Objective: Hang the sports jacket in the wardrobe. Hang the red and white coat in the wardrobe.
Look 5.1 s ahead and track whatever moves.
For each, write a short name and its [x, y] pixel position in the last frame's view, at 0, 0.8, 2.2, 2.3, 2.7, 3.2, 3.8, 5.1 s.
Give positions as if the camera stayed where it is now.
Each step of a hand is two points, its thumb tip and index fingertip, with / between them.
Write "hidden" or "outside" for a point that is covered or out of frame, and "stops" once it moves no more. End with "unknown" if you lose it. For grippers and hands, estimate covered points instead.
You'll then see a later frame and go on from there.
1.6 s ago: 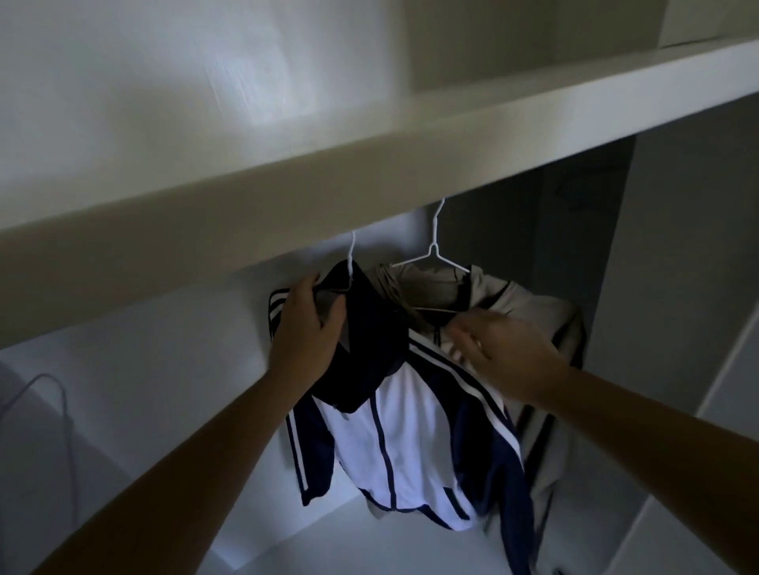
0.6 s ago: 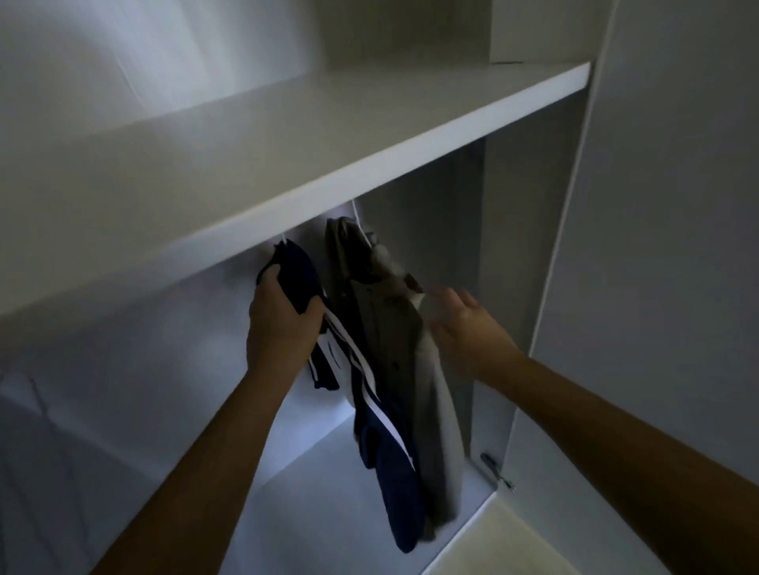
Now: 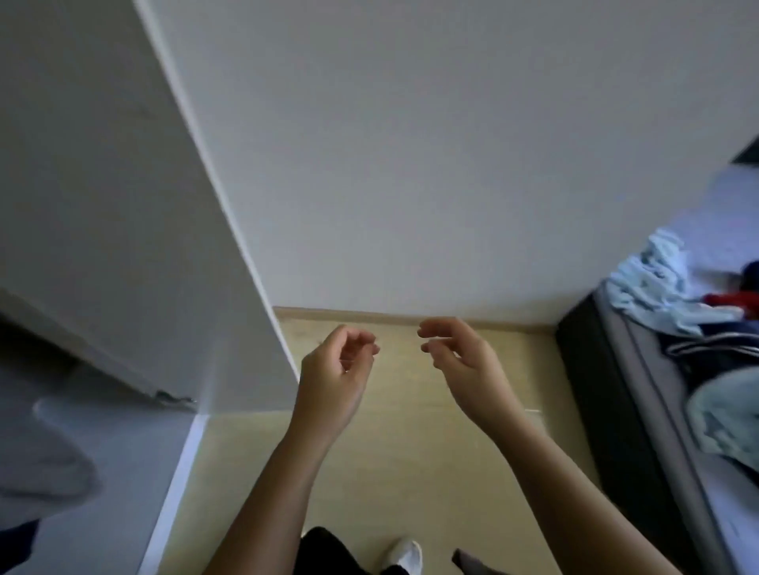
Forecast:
light blue fleece garment with bird print: [726, 415] [726, 415] outside outside outside [702, 263] [719, 282] [744, 275]
left hand: [368, 349]/[378, 346] outside outside outside outside [722, 208]/[707, 209] outside/[754, 269] [706, 278]/[711, 274]
right hand: [429, 340]/[417, 328] outside outside outside outside outside [758, 288]/outside [758, 306]/outside

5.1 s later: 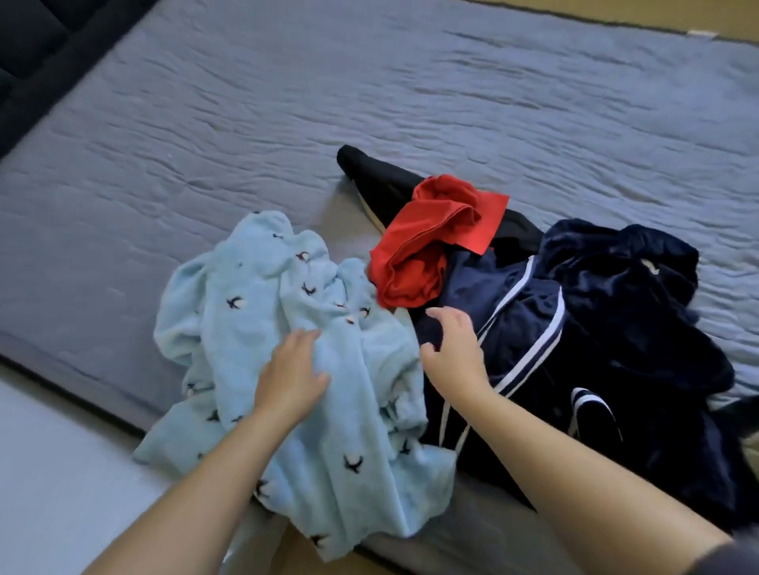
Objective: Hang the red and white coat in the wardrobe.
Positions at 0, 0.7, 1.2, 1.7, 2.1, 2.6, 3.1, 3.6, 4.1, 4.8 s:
navy pants with white piping: [504, 320] [499, 337] [484, 335] [549, 305] [722, 250] [745, 296] stops
navy velvet top: [634, 332] [657, 345] [698, 343] outside outside [676, 333] [661, 342] [487, 272] [249, 298] [253, 300]
navy track pants with white stripes: [591, 417] [591, 417] [591, 417] [591, 417] [591, 417] [591, 417] [591, 417] [591, 417] [591, 417] [540, 348]
left hand: [322, 370]/[317, 331] [517, 363]/[526, 368] [545, 415]/[499, 352] [719, 230]/outside outside [657, 390]/[610, 351] [681, 361]/[695, 357] [520, 165]/[506, 134] [295, 325]/[292, 289] [530, 345]/[529, 353]
right hand: [427, 345]/[430, 307] [662, 417]/[642, 413] [708, 432]/[694, 429] [648, 413]/[653, 310] outside [702, 428]/[678, 397] [746, 426]/[714, 381] [729, 419]/[691, 364] [550, 409]/[535, 374] [537, 404]/[566, 338]

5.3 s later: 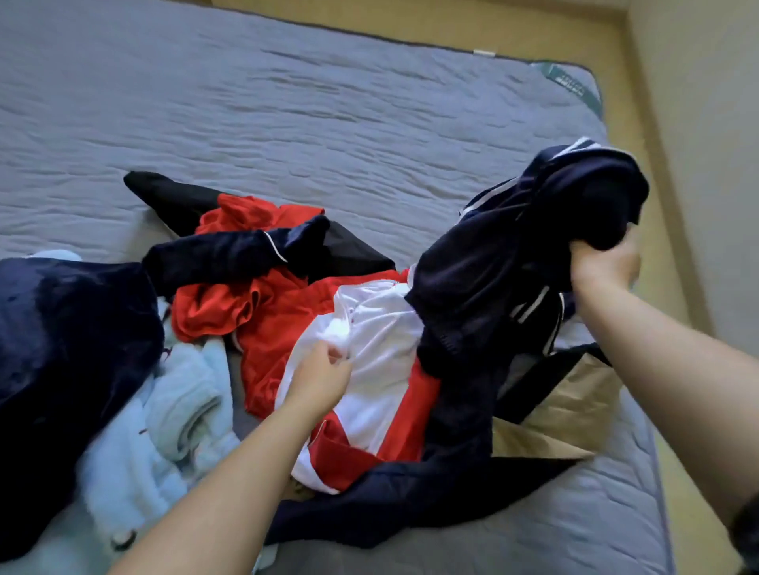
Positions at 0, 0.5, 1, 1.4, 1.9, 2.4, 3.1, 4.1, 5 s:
navy track pants with white stripes: [534, 237] [516, 276] stops
red and white zip jacket: [350, 362] [372, 370] [462, 468] hidden hidden hidden hidden hidden hidden
left hand: [345, 362]/[344, 355] [335, 425]/[339, 420] [486, 491]/[487, 484] unknown
right hand: [580, 236]/[609, 219] [432, 478]/[409, 439] [458, 551]/[460, 471] unknown

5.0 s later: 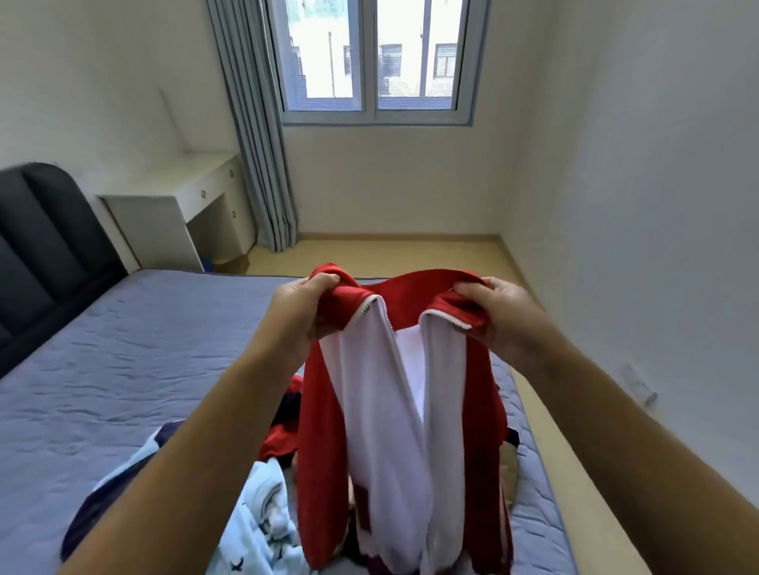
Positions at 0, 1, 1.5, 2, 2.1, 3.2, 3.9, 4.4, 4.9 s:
red and white zip jacket: [403, 421] [374, 490] [375, 494] [377, 496] [377, 495] [382, 490] [378, 490] stops
left hand: [338, 279]/[341, 282] outside outside outside outside [399, 553]/[400, 556] [400, 537]/[398, 546] [403, 552]/[401, 557] [402, 554]/[401, 564]
right hand: [451, 288]/[449, 286] outside outside [436, 572]/[435, 574] [438, 558]/[440, 567] [423, 543]/[425, 550] [410, 547]/[408, 546] stops

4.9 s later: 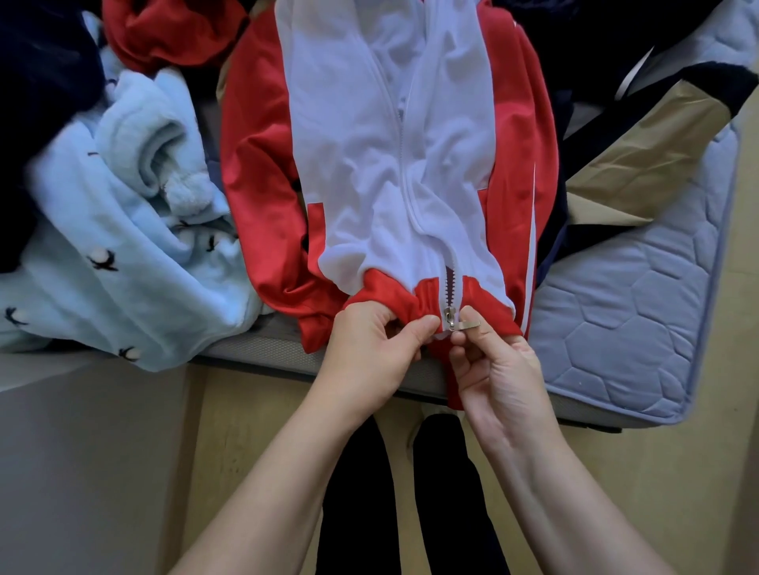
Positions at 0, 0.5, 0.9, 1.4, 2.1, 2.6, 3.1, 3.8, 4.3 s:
red and white zip jacket: [391, 166] [395, 165] [395, 161] [394, 173] [387, 169] [387, 172] [396, 200] [407, 212] [419, 187]
left hand: [437, 315]/[431, 334] [422, 324]/[420, 341] [409, 323]/[411, 338] [404, 342]/[377, 364] [423, 270]/[397, 285] [404, 266]/[378, 278] [388, 264]/[375, 270] [412, 85]/[399, 133] [411, 63]/[458, 10]
right hand: [456, 314]/[458, 308] [437, 317]/[424, 337] [433, 346]/[447, 337] [467, 295]/[486, 320] [482, 184]/[494, 209] [482, 137]/[499, 166] [489, 140]/[503, 174] [494, 114]/[499, 155] [496, 130]/[485, 153]

